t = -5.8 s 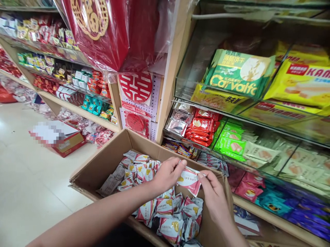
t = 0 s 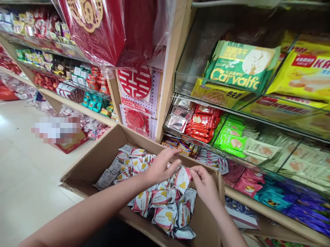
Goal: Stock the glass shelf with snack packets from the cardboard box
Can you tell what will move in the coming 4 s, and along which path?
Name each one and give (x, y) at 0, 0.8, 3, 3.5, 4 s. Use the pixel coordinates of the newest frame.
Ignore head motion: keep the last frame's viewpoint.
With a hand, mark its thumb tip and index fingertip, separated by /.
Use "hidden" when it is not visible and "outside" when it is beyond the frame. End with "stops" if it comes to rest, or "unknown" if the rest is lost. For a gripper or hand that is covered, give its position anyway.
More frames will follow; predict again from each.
white and pink snack packet: (183, 179) (193, 198) hidden (224, 174) hidden
left hand: (180, 163)/(182, 152) (200, 178)/(194, 180) (186, 163)/(185, 155) (185, 163)/(185, 154) (184, 167)/(185, 156)
right hand: (190, 170)/(188, 172) (199, 178)/(196, 184) (218, 171)/(220, 172) (226, 171)/(226, 172) (186, 198)/(183, 198)

